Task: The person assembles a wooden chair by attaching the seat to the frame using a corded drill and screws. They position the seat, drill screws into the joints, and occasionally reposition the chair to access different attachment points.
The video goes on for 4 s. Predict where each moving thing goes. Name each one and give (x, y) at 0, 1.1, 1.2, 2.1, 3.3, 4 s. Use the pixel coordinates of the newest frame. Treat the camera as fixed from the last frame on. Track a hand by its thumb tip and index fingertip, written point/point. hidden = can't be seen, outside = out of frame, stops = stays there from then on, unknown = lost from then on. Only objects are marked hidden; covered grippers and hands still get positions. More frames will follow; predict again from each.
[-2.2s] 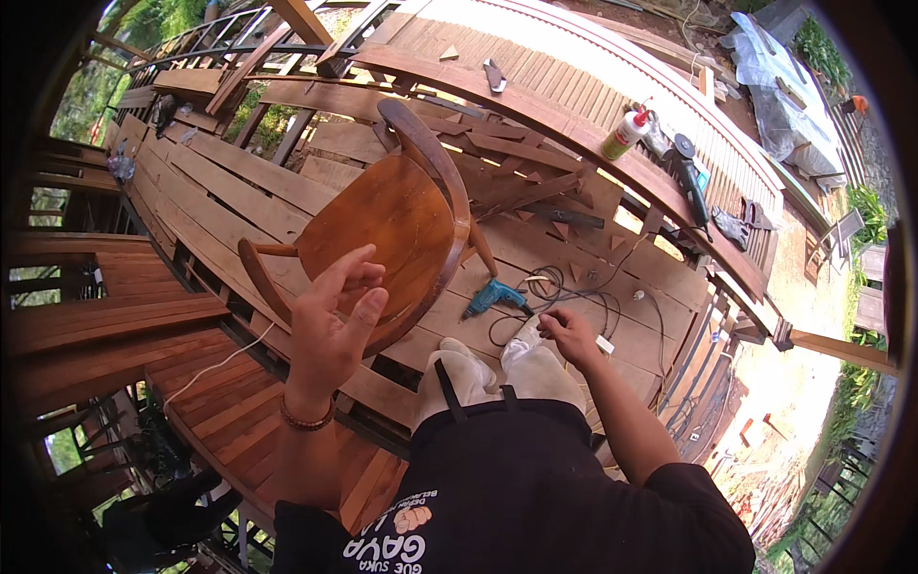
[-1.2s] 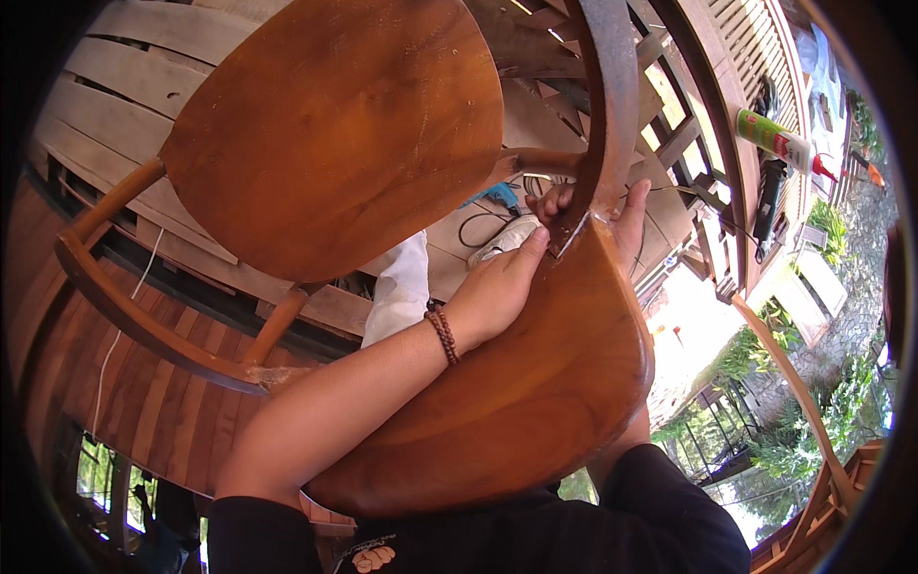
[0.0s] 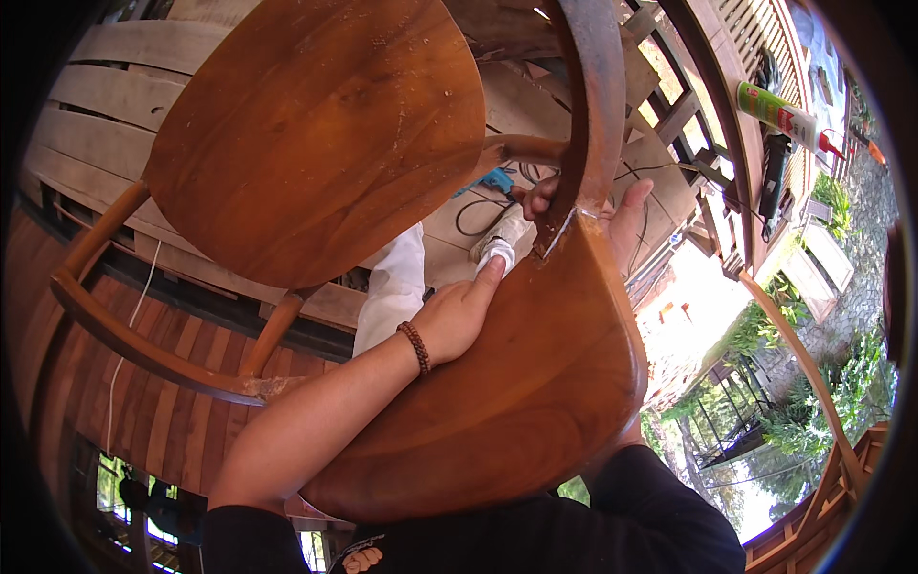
wooden chair frame with seat and arms: (318, 136) (328, 147) (332, 148) (161, 334) (229, 244) (241, 229)
curved wooden backrest: (509, 395) (510, 398) (509, 399) (349, 463) (397, 434) (406, 433)
left hand: (493, 256)/(490, 296) (503, 281)/(490, 305) (501, 280)/(490, 306) (258, 405)/(290, 377) (251, 393)/(271, 365) (251, 399)/(270, 367)
right hand: (655, 190)/(557, 175) (662, 285)/(589, 248) (660, 282)/(589, 245) (505, 300)/(475, 305) (507, 306)/(452, 320) (504, 303)/(449, 319)

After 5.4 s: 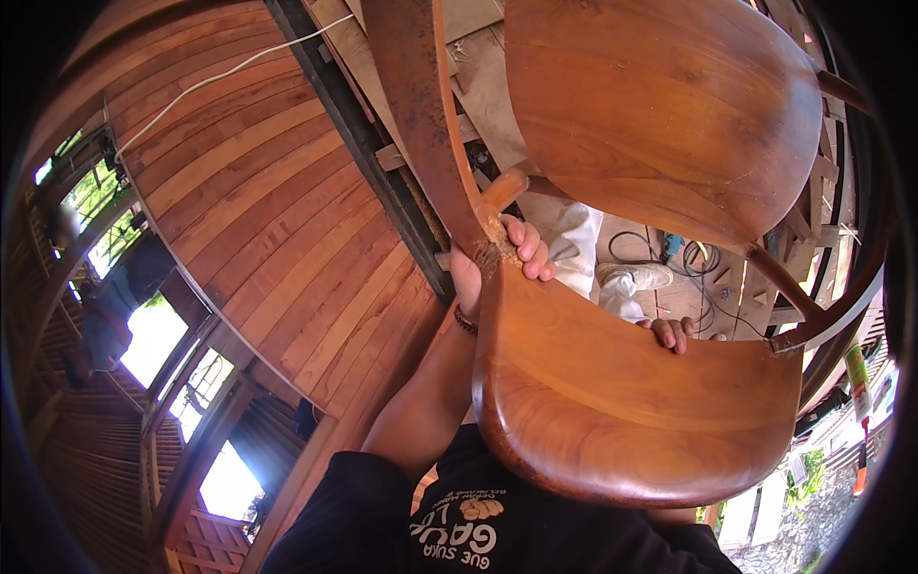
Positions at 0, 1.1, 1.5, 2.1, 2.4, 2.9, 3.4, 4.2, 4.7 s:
wooden chair frame with seat and arms: (660, 115) (661, 116) (661, 114) (651, 99) (661, 80) (605, 2) (645, 56) (690, 72) (688, 87)
curved wooden backrest: (631, 405) (613, 405) (610, 406) (604, 392) (581, 334) (502, 90) (559, 236) (686, 383) (720, 399)
left hand: (455, 214)/(509, 242) (449, 217)/(484, 247) (451, 217)/(482, 246) (447, 204)/(498, 234) (435, 183)/(479, 201) (350, 139)/(336, 120) (399, 75)/(389, 59) (419, 100)/(416, 94) (749, 433)/(763, 279)
right hand: (713, 343)/(692, 338) (716, 362)/(708, 345) (714, 365)/(705, 344) (700, 350)/(687, 334) (677, 349)/(662, 340) (653, 363)/(641, 356) (800, 343)/(793, 326) (882, 234)/(865, 216) (840, 310)/(834, 291)

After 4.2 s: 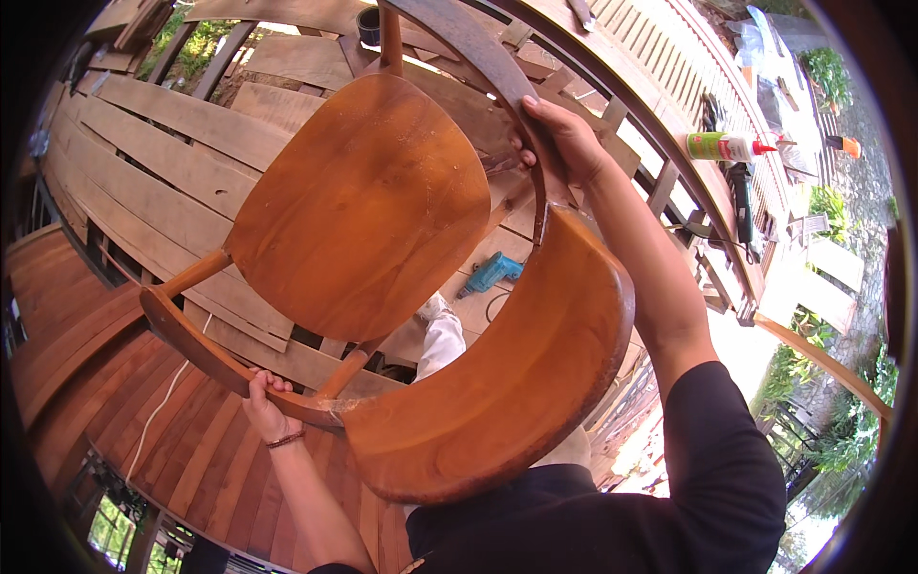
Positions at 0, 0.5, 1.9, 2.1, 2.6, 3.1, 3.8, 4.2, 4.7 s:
curved wooden backrest: (516, 380) (506, 376) (507, 320) (503, 304) (531, 317) (524, 316) (523, 304) (525, 306) (530, 306)
teal corded drill: (492, 271) (492, 271) (496, 269) (482, 272) (483, 272) (541, 212) (484, 244) (479, 256) (478, 256)
left hand: (259, 373)/(257, 369) (459, 396)/(392, 321) (582, 351)/(547, 321) (576, 350)/(589, 335) (612, 321)/(625, 309) (618, 289)/(608, 280) (601, 230)/(573, 255) (611, 230)/(589, 271) (607, 233)/(585, 271)
right hand: (527, 97)/(512, 112) (597, 173)/(579, 174) (513, 287)/(516, 271) (504, 277)/(502, 254) (506, 276)/(492, 264) (571, 263)/(549, 228) (529, 273)/(495, 245) (523, 284)/(491, 258) (523, 281)/(487, 256)

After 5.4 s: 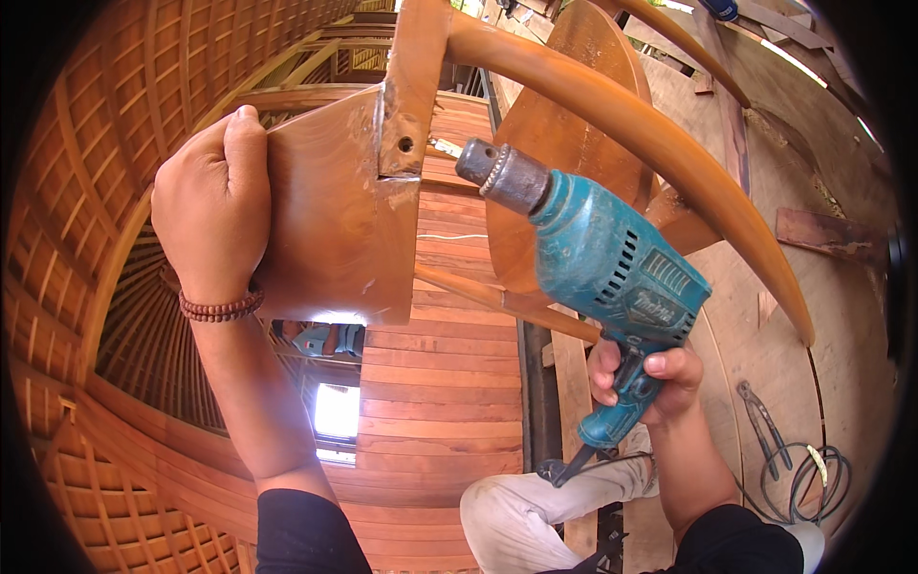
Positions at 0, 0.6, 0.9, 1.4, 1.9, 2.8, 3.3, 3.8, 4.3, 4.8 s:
teal corded drill: (610, 258) (612, 250) (612, 248) (616, 246) (623, 245) (640, 246) (631, 253) (627, 247) (624, 244) (631, 244)
right hand: (660, 359)/(605, 313) (663, 348)/(612, 306) (666, 344)/(612, 305) (665, 338)/(613, 303) (672, 333)/(624, 301) (679, 334)/(636, 301) (674, 343)/(626, 306) (668, 339)/(621, 306) stops

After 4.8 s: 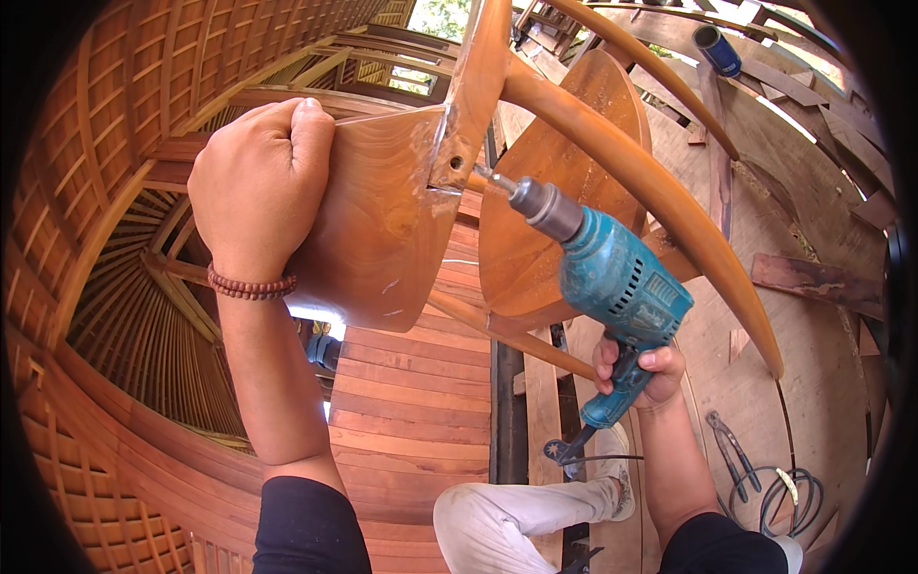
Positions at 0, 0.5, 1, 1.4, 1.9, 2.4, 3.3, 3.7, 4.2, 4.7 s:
curved wooden backrest: (377, 227) (366, 228) (350, 226) (348, 221) (347, 221) (348, 214) (345, 211) (352, 203) (355, 205) (353, 212)
teal corded drill: (620, 276) (640, 286) (648, 290) (651, 291) (653, 291) (622, 268) (596, 260) (598, 252) stops
left hand: (310, 99)/(306, 121) (314, 109)/(290, 126) (274, 148)/(261, 184) (272, 144)/(260, 181) (268, 155)/(258, 180) (284, 116)/(265, 142) (274, 117)/(263, 135) (291, 110)/(270, 137) (294, 110)/(270, 138) (290, 115)/(268, 147)
right hand: (650, 357)/(610, 328) (667, 356)/(636, 321) (678, 354)/(649, 321) (680, 355)/(650, 320) (678, 359)/(648, 320) (651, 347)/(616, 303) (636, 342)/(595, 300) (639, 334)/(593, 296) stops

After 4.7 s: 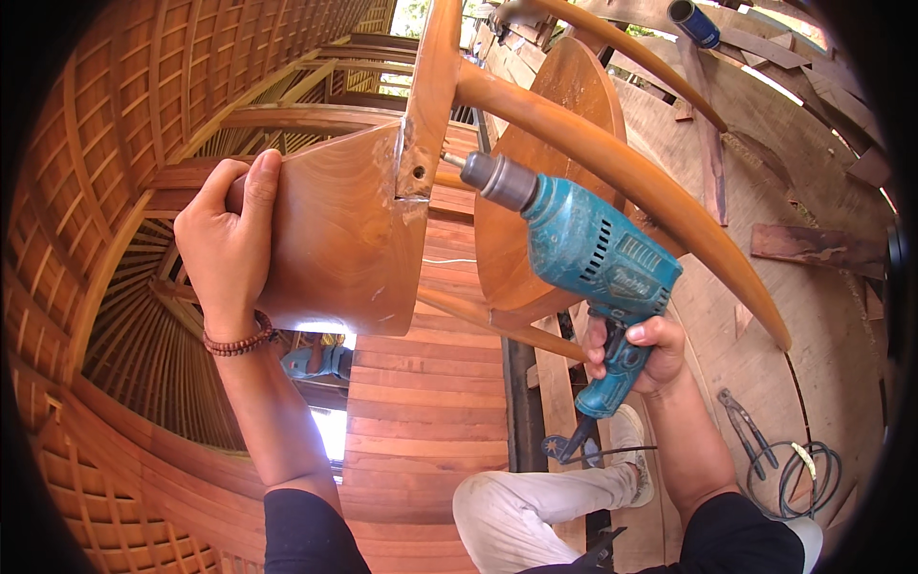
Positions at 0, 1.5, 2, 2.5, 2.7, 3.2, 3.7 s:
curved wooden backrest: (344, 237) (270, 243) (250, 327) (262, 328) (282, 316) (364, 393) (417, 443)
teal corded drill: (595, 247) (673, 320) (763, 419) (769, 419) (748, 430) stops
left hand: (273, 152)/(258, 182) (206, 182)/(214, 204) (176, 283)/(193, 288) (187, 304)/(200, 295) (198, 316)/(207, 303) (257, 380)/(266, 367) (316, 395)/(344, 385)
right hand: (640, 330)/(590, 298) (716, 350)/(695, 341) (779, 421)/(767, 420) (789, 440)/(804, 425) (803, 401)/(818, 400) (805, 445)/(825, 425) (673, 411)/(691, 392)

